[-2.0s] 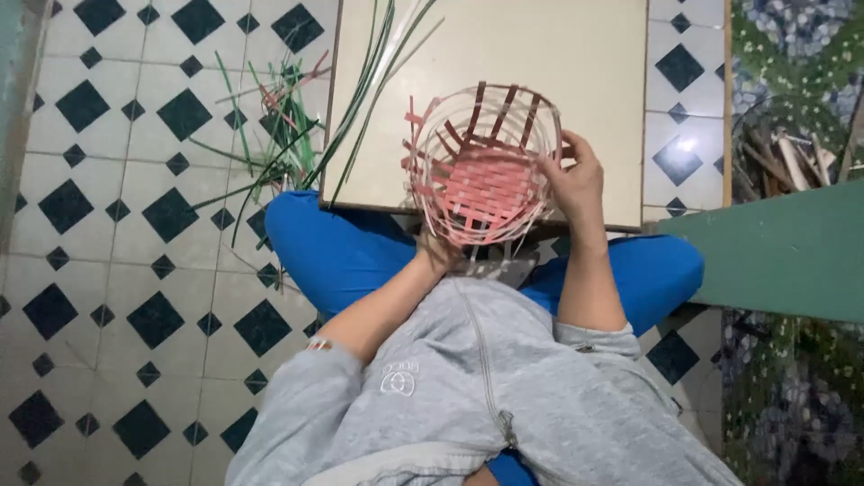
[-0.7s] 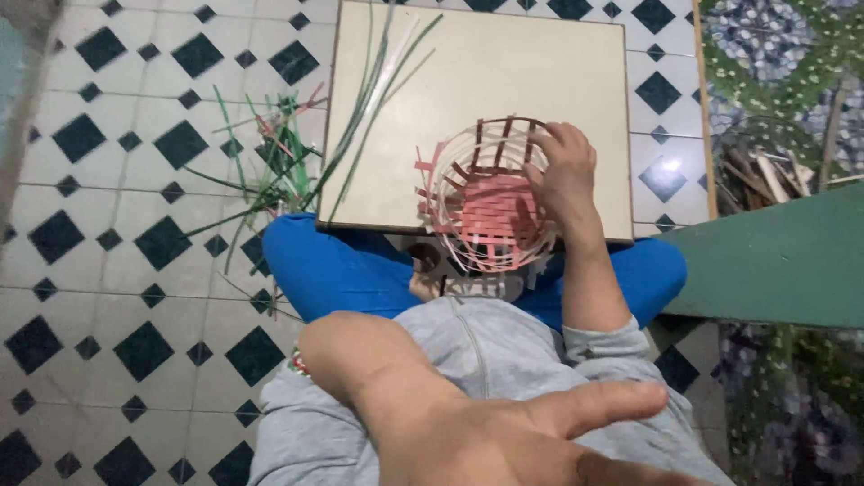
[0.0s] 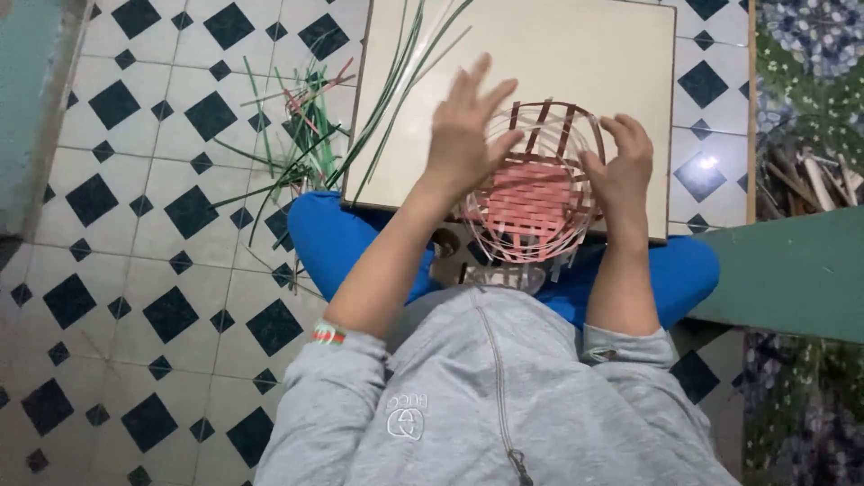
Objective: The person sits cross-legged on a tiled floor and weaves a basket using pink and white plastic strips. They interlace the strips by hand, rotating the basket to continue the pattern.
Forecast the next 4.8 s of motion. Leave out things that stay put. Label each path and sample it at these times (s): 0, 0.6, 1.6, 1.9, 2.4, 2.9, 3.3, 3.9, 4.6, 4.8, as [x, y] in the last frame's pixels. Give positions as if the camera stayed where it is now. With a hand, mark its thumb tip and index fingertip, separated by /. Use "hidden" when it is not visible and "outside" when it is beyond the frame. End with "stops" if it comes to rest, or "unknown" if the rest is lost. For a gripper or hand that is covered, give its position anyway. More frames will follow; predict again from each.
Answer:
pink and white woven basket: [529, 184] [530, 185] [521, 184] [522, 186] [518, 193] [518, 197] [524, 191] [535, 143] [530, 140] [526, 151]
left hand: [523, 129]/[515, 81] [521, 113]/[523, 115] [525, 110]/[517, 119] [532, 113]/[525, 120] [548, 130]/[534, 131] [523, 129]/[519, 101] [451, 175]/[441, 146] [499, 133]/[460, 97] [477, 113]/[462, 81] [451, 113]/[432, 95]
right hand: [586, 151]/[600, 121] [578, 166]/[595, 131] [581, 167]/[584, 130] [576, 165]/[585, 128] [570, 168]/[573, 137] [590, 168]/[601, 143] [575, 230]/[599, 187] [584, 177]/[603, 146] [618, 110]/[618, 98] [561, 107]/[565, 101]

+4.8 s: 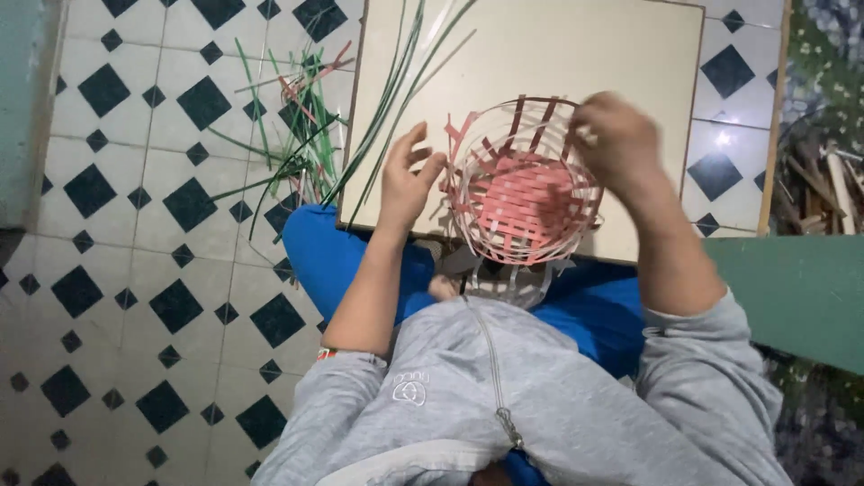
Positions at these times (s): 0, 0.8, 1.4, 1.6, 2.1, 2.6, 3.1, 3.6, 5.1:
left hand: [441, 153]/[422, 124] [472, 163]/[455, 126] [466, 166]/[451, 130] [476, 168]/[458, 125] [473, 161]/[457, 123] [471, 161]/[452, 124] [472, 174]/[468, 134] [437, 145]/[424, 123] [475, 135]/[478, 84]
right hand: [563, 137]/[568, 130] [525, 139]/[528, 141] [516, 152]/[512, 132] [482, 169]/[492, 162] [491, 152]/[494, 159] [473, 167]/[480, 159] [478, 156]/[480, 143] [593, 196]/[611, 170] [594, 185]/[627, 155]

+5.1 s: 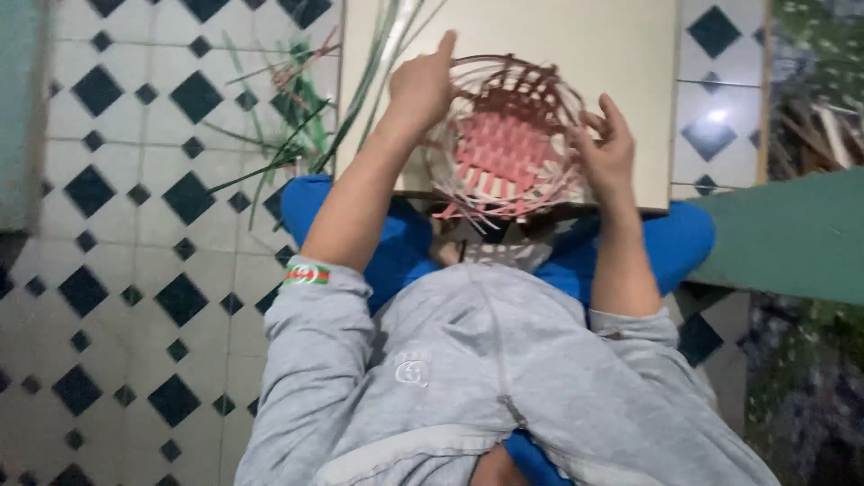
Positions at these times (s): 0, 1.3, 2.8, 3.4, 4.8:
pink and white woven basket: [505, 140] [510, 147] [512, 153] [516, 148] [502, 160]
left hand: [452, 88]/[452, 35] [508, 80]/[528, 39] [488, 73]/[488, 83] [481, 74]/[488, 81] [490, 86]/[481, 99]
right hand: [572, 128]/[603, 96] [562, 122]/[578, 79] [524, 63]/[523, 70] [536, 84]/[548, 47] [610, 141]/[609, 129]

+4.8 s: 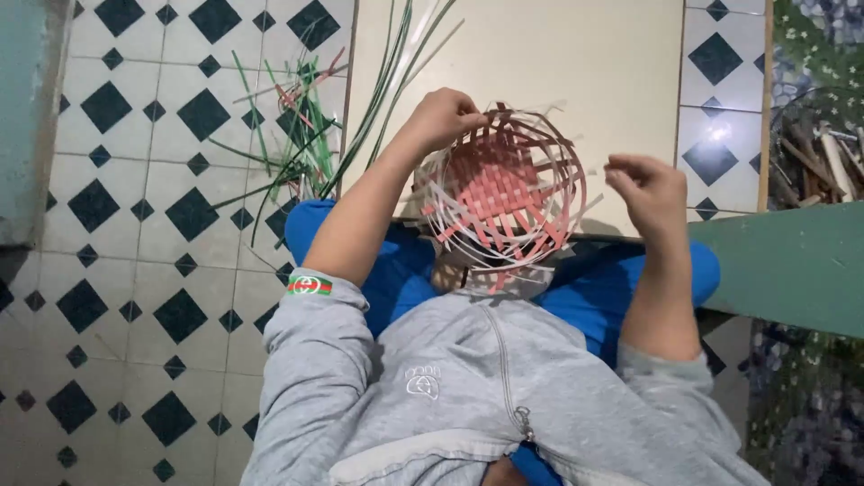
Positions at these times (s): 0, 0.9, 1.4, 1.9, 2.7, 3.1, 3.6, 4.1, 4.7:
pink and white woven basket: [504, 189] [503, 177] [510, 187] [507, 184] [497, 188] [498, 190] [498, 194] [496, 169] [485, 184]
left hand: [491, 119]/[483, 131] [496, 111]/[509, 73] [507, 111]/[505, 122] [511, 106]/[520, 107] [503, 105]/[497, 108] [497, 113]/[486, 122] [510, 119]/[523, 92] [480, 89]/[482, 92] [475, 111]/[487, 118]
right hand: [609, 172]/[607, 160] [552, 116]/[553, 109] [546, 102]/[542, 108] [525, 98]/[524, 111] [520, 108]/[522, 124] [513, 120]/[518, 129] [566, 80]/[552, 92] [597, 160]/[590, 145] [544, 149]/[541, 141]

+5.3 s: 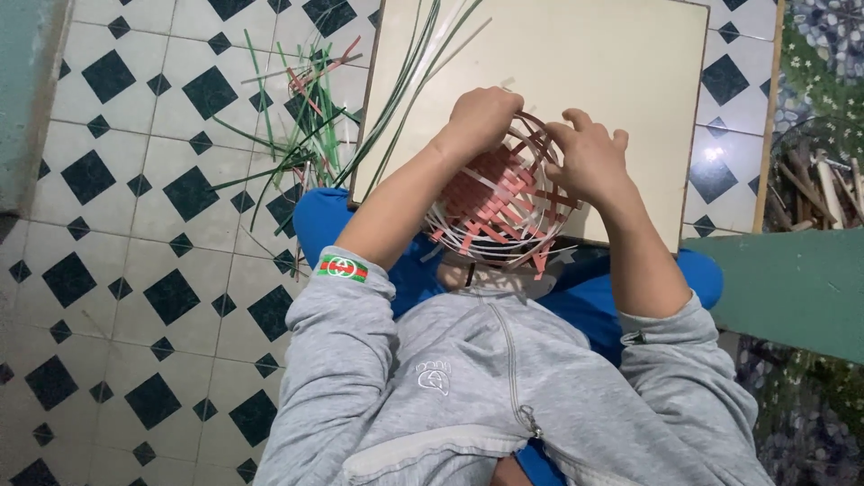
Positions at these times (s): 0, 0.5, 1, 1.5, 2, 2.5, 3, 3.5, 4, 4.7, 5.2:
pink and white woven basket: [499, 189] [498, 190] [497, 191] [503, 194] [504, 192] [505, 191] [506, 189] [511, 174] [509, 168] [513, 174] [507, 165]
left hand: [492, 117]/[503, 122] [490, 119]/[502, 125] [499, 126]/[512, 104] [515, 111]/[518, 122] [522, 103]/[520, 113] [514, 105]/[519, 112] [528, 110]/[527, 114] [508, 86]/[518, 98] [531, 79]/[548, 72] [524, 90]/[530, 97] [528, 81]/[526, 68]
right hand: [551, 163]/[546, 134] [542, 170]/[541, 135] [551, 123]/[546, 129] [560, 121]/[559, 142] [563, 132]/[554, 130] [576, 132]/[569, 133] [562, 127]/[552, 125] [565, 93]/[564, 75] [584, 101]/[574, 83] [548, 89]/[549, 91] [587, 155]/[615, 115]

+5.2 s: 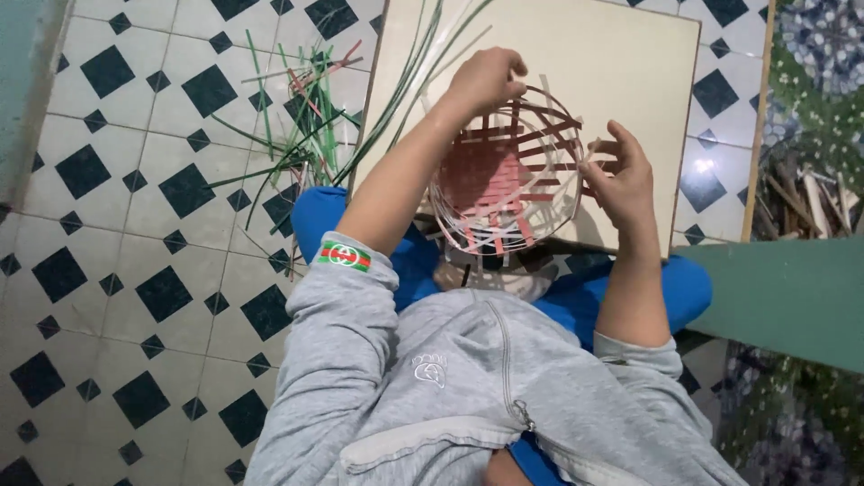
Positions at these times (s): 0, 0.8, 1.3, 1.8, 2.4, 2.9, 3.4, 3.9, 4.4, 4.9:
pink and white woven basket: [505, 169] [507, 176] [508, 182] [520, 168] [519, 161] [525, 165] [527, 163] [525, 166] [537, 172] [533, 164]
white plastic strip: hidden hidden hidden [685, 103] [575, 66] [659, 186] [583, 146] [636, 199] [616, 158] [626, 196]
left hand: [526, 88]/[525, 75] [444, 218]/[437, 217] [436, 220]/[437, 207] [453, 175]/[444, 136] [443, 153]/[436, 128] [450, 165]/[448, 146] [479, 178]/[455, 140] [457, 176]/[450, 145] [490, 231]/[465, 194] [487, 122]/[492, 84]
right hand: [583, 161]/[610, 123] [524, 207]/[516, 196] [572, 145]/[565, 135] [680, 100]/[674, 83] [563, 70]/[550, 74] [668, 177]/[658, 157] [571, 145]/[561, 148] [638, 192]/[637, 173] [610, 149]/[605, 135] [632, 205]/[623, 196]

